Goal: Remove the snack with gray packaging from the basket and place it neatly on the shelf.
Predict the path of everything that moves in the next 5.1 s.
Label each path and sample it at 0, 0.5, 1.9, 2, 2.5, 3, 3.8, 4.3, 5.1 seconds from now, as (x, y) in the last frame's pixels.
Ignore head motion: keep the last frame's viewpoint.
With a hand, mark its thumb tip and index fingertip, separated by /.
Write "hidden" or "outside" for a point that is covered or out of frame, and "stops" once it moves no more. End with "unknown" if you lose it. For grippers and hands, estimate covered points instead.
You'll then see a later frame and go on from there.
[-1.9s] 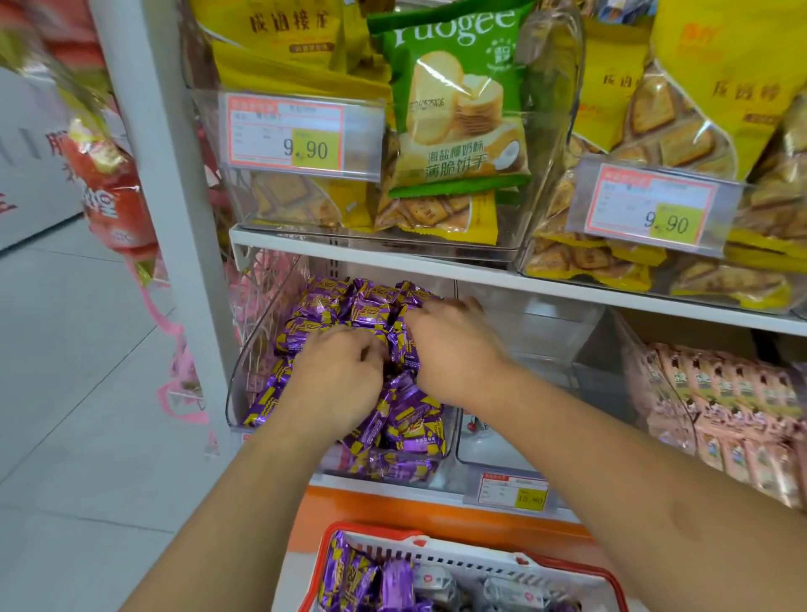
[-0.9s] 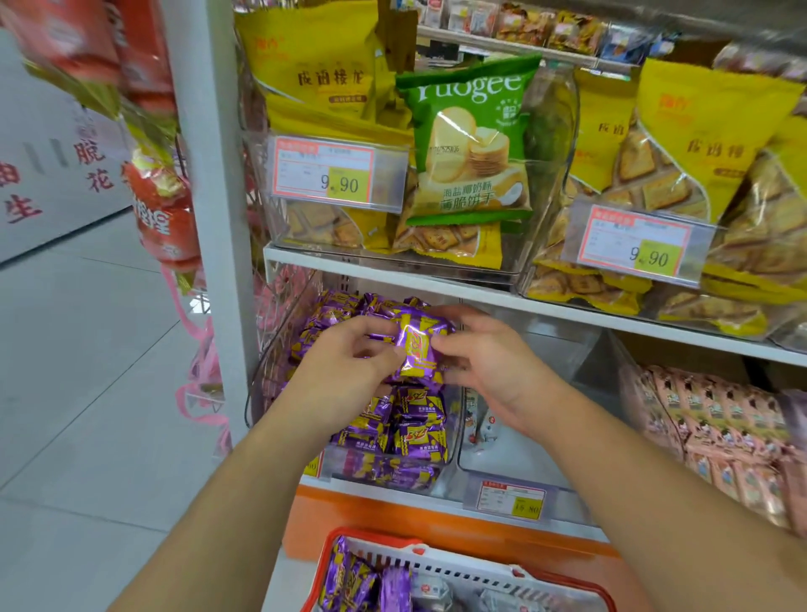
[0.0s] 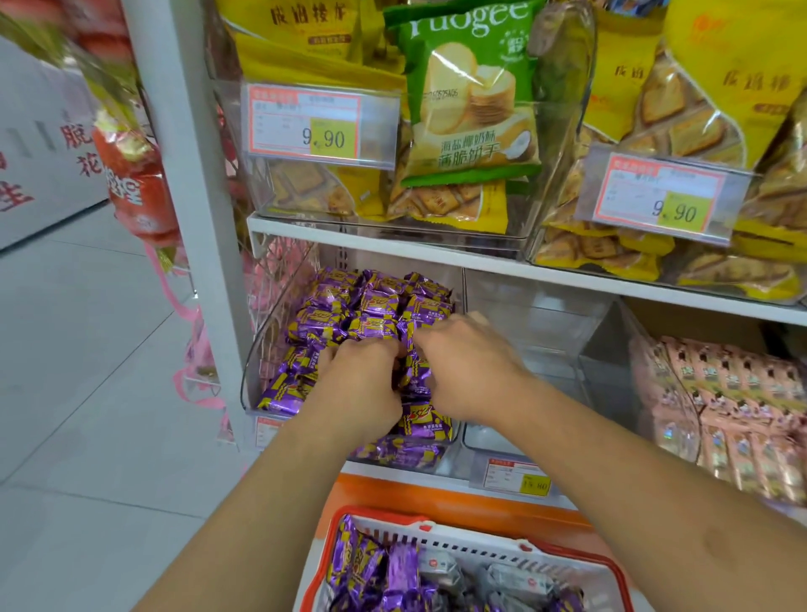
purple and yellow snack packet: hidden hidden (318, 330) (324, 333) (326, 343) (327, 335) (318, 344) (306, 351) (306, 351)
left hand: (391, 390)/(404, 361) (380, 414)/(337, 363) (314, 388)/(307, 350) (304, 384)/(306, 332) (322, 361)/(320, 310) (291, 338)/(308, 334) (305, 399)/(326, 352) (380, 466)/(387, 475) outside
right hand: (435, 379)/(429, 359) (441, 374)/(433, 351) (420, 389)/(410, 359) (417, 389)/(405, 353) (342, 356)/(344, 304) (307, 372)/(327, 324) (379, 419)/(380, 359) (458, 530)/(427, 534) outside

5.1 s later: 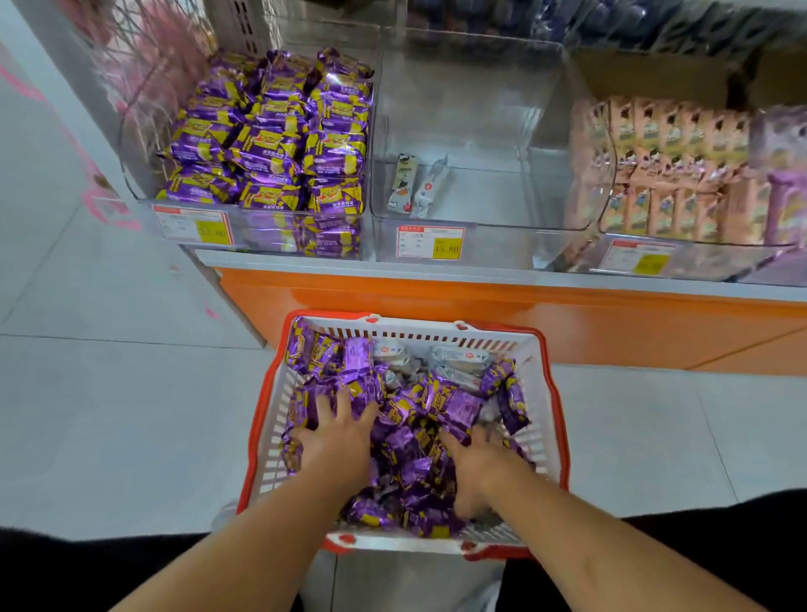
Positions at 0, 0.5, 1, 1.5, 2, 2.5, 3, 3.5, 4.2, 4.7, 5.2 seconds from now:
small bunch of purple snack packets: (358, 391) (363, 392) (359, 391) (371, 393) (336, 271) (202, 75) (201, 77) (216, 78) (183, 80) (238, 96) (206, 108)
handful of purple and yellow snack packets: hidden (443, 434) (434, 440) (446, 461) (406, 377) outside outside outside stops
purple and yellow snack packet: hidden hidden hidden hidden hidden hidden (240, 122) (234, 136) (272, 120) (283, 120) (283, 126)
left hand: (357, 466)/(371, 397) (356, 458)/(383, 414) (369, 444)/(371, 423) (371, 428)/(361, 419) (328, 258)/(324, 245) (188, 59)/(179, 61) (188, 83)/(174, 73) (203, 84)/(201, 81) (144, 58)/(175, 72) (200, 75)/(238, 86) (172, 86)/(193, 96)
right hand: (472, 511)/(446, 428) (461, 511)/(431, 440) (465, 509)/(427, 450) (472, 474)/(437, 456) (434, 366)/(407, 336) (314, 87)/(299, 20) (333, 93)/(302, 12) (203, 117)/(236, 110) (286, 141)/(256, 74) (298, 98)/(263, 97) (303, 161)/(284, 108)

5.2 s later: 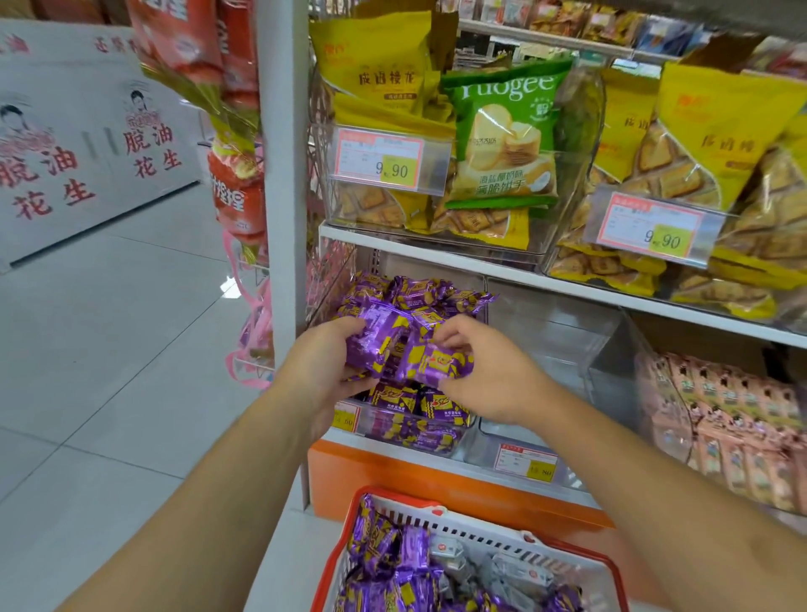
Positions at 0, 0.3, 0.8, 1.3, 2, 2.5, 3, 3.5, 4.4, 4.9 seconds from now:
small bunch of purple snack packets: (378, 338) (383, 342) (402, 336) (404, 356) (375, 389) (395, 388) (395, 388) (395, 388) hidden hidden
purple and yellow snack packet: (436, 363) (440, 397) (446, 400) stops
purple and yellow snack packet: hidden hidden hidden hidden (430, 325) (430, 325) (430, 328) (404, 338) (395, 353) (395, 353)
left hand: (364, 325)/(373, 330) (369, 327)/(374, 332) (403, 350)/(395, 332) (408, 384)/(405, 329) (362, 376)/(366, 392) (383, 399)/(392, 375) (372, 381)/(391, 369) (325, 352)/(369, 345) (331, 440)/(361, 362) (375, 396)/(387, 358)
right hand: (439, 385)/(432, 345) (454, 418)/(438, 379) (445, 347)/(452, 341) (423, 376)/(427, 331) (388, 395)/(388, 352) (430, 412)/(427, 384) (444, 350)/(455, 338) (416, 346)/(428, 328) (412, 422)/(414, 387) (421, 387)/(427, 362)

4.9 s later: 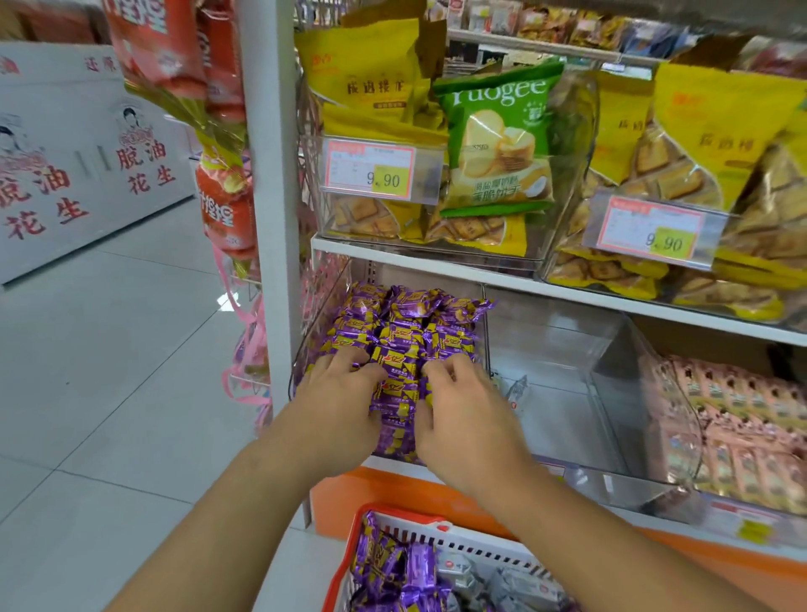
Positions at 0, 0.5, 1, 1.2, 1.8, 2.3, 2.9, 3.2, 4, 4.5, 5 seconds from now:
purple and yellow snack packet: (414, 303) (406, 298) (391, 280) (373, 276) (371, 283) stops
small bunch of purple snack packets: hidden hidden hidden hidden hidden hidden hidden hidden (435, 582) (426, 568) (421, 574)
left hand: (375, 411)/(386, 370) (379, 323)/(391, 312) (376, 311)/(386, 290) (374, 307)/(374, 289) (391, 328)/(403, 311) (395, 312)/(399, 288) (388, 315)/(397, 291) (413, 391)/(435, 370) outside outside/(433, 541) outside/(433, 563)
right hand: (421, 400)/(427, 374) (420, 317)/(430, 302) (379, 292)/(388, 283) (371, 285)/(379, 276) (451, 317)/(451, 302) (421, 299)/(422, 285) (437, 313)/(419, 286) (469, 387)/(440, 375) outside outside outside

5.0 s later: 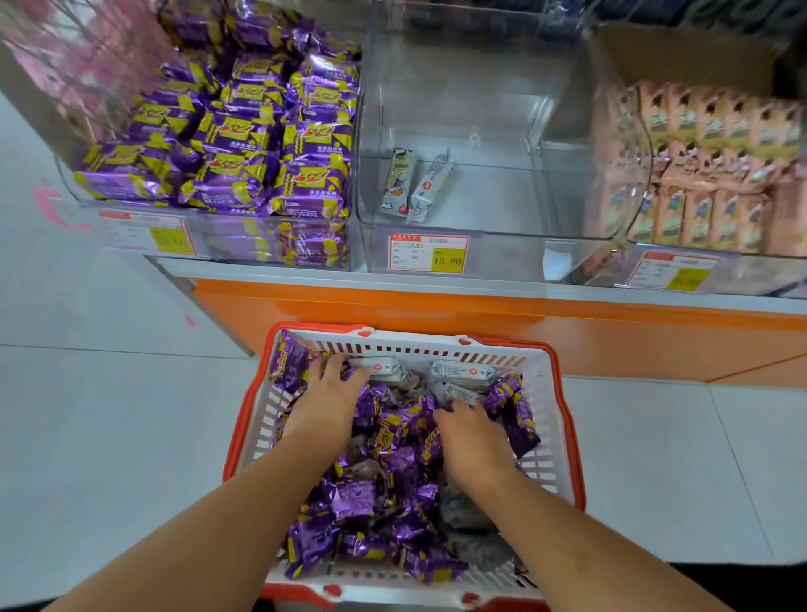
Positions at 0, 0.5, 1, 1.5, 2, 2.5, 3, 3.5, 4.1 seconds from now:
small bunch of purple snack packets: (343, 376) (355, 385) (345, 255) (305, 204) (99, 45) (152, 49) (161, 32) outside (286, 24)
pair of purple and yellow snack packets: (435, 435) (435, 388) (459, 278) (415, 246) (274, 117) (295, 118) (302, 116) (309, 113) (309, 113)
left hand: (321, 423)/(362, 366) (349, 414)/(361, 363) (369, 261)/(396, 237) (331, 210)/(334, 211) (130, 52)/(113, 58) (148, 57)/(146, 43) (142, 37)/(195, 70) (204, 17)/(232, 3) (267, 46)/(272, 42)
right hand: (465, 446)/(445, 420) (432, 407)/(435, 376) (452, 280)/(435, 255) (403, 229)/(384, 219) (231, 67)/(267, 91) (256, 59)/(257, 54) (162, 81)/(193, 33) (289, 19)/outside (317, 31)/(308, 13)

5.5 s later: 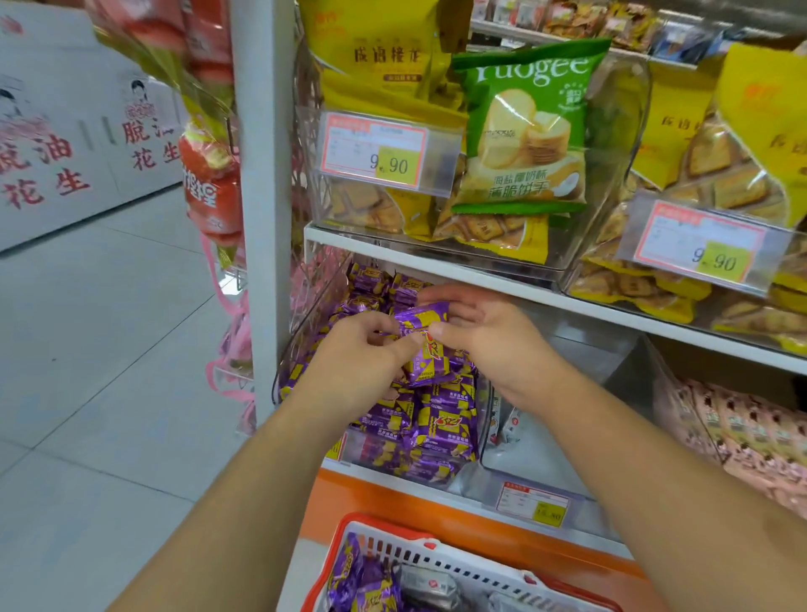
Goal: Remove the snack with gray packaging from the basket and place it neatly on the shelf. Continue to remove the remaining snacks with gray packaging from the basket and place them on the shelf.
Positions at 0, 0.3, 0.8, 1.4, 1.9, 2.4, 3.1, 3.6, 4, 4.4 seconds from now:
pair of purple and yellow snack packets: (426, 343) (404, 321) (369, 296) (356, 294) (356, 294) (356, 294) (356, 294) (356, 294) (356, 294) hidden
purple and yellow snack packet: hidden hidden (395, 347) (391, 348) (405, 334) (403, 304) (406, 312) stops
left hand: (419, 333)/(406, 338) (396, 321)/(388, 339) (362, 321)/(373, 304) (389, 373)/(382, 333) (391, 347)/(385, 302) (399, 330)/(385, 296) (433, 468)/(451, 467) outside/(371, 574) outside/(387, 551) outside/(393, 565)
right hand: (432, 334)/(420, 301) (409, 353)/(423, 315) (372, 309)/(382, 293) (418, 351)/(390, 316) (403, 355)/(404, 315) (407, 316)/(408, 292) (483, 507)/(468, 486) outside/(448, 607) outside/(419, 590) outside

